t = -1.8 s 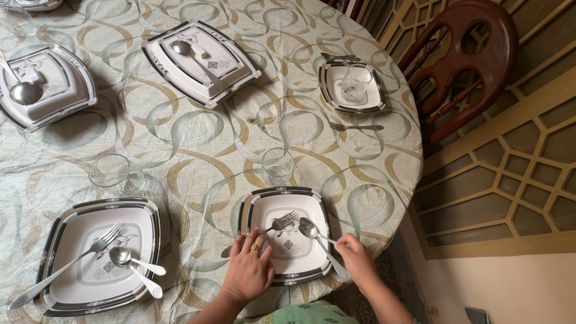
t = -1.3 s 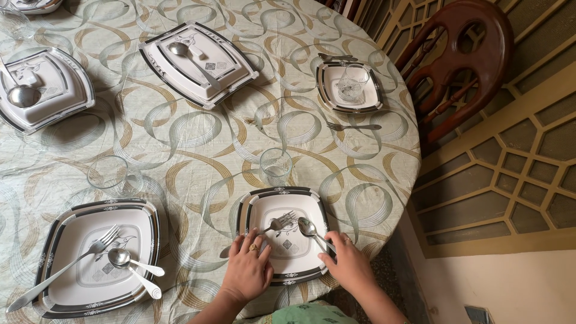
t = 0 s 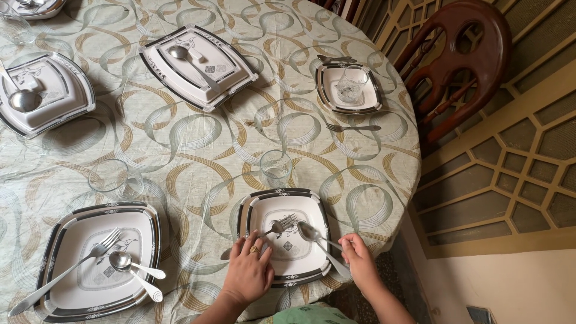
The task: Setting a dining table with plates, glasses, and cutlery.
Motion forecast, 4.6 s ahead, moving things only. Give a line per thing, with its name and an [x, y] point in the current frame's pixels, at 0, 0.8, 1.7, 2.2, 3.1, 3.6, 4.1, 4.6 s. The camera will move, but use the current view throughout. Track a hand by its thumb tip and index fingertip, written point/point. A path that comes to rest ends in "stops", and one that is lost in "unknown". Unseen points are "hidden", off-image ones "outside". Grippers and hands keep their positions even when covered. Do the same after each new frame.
steel fork: [262, 236] [261, 236] [268, 242] [265, 249] [195, 238] stops
large steel spoon: [323, 249] [319, 248] [320, 246] [249, 264] stops
small steel spoon: [322, 238] [318, 238] [321, 236] [253, 262] stops
left hand: [269, 268]/[267, 248] [268, 267]/[270, 250] [266, 270]/[268, 256] [308, 257]/[308, 245] [353, 234]/[355, 216] [349, 259]/[341, 221] [319, 206]/[312, 201] [328, 201]/[306, 183]
right hand: [344, 241]/[339, 245] [317, 253]/[319, 240] [312, 251]/[316, 229] [351, 245]/[359, 223] [403, 210]/[399, 206] [387, 170]/[383, 163] [364, 143]/[357, 122] [360, 146]/[351, 128]

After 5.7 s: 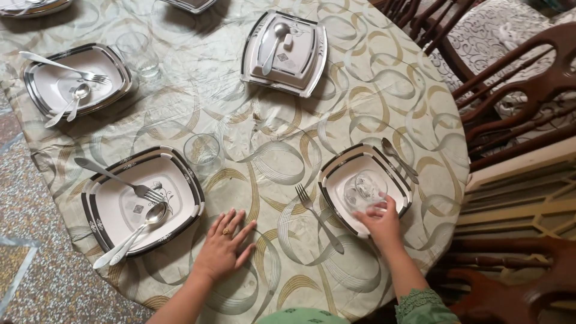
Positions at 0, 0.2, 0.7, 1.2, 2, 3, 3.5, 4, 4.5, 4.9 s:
clear drinking glass: [364, 192] [363, 189] [365, 182] [338, 141] [329, 137] stops
steel fork: [320, 219] [320, 219] [320, 219] [320, 219] [313, 206] [353, 202] [352, 209] [354, 213] stops
right hand: [356, 212]/[379, 196] [343, 205]/[376, 187] [343, 197]/[378, 173] [321, 155]/[351, 135] [316, 217]/[317, 209] [352, 202]/[351, 199] [351, 209]/[351, 206] [358, 213]/[360, 209] [399, 159]/[402, 158] [398, 165]/[405, 164]

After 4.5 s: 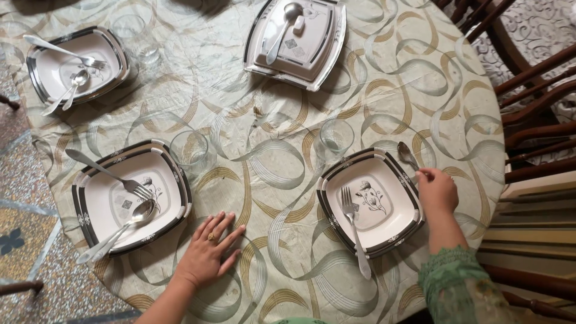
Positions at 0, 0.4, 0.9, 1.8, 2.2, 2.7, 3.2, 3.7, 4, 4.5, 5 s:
large steel spoon: [417, 167] [421, 174] [408, 197] [388, 216] [387, 216] [387, 216] [395, 216] [398, 221] [400, 220] [396, 214] [386, 210]
small steel spoon: [419, 167] [423, 172] [412, 194] [395, 212] [405, 199] [392, 209] [400, 212] [397, 208] stops
right hand: [417, 173]/[420, 172] [416, 179]/[423, 178] [407, 205]/[410, 199] [391, 211]/[396, 207] [406, 200]/[403, 197] [390, 211]/[391, 207] [398, 217]/[398, 215] [398, 228]/[405, 222] [396, 214]/[403, 211] [373, 217]/[375, 212] [287, 271]/[292, 242]

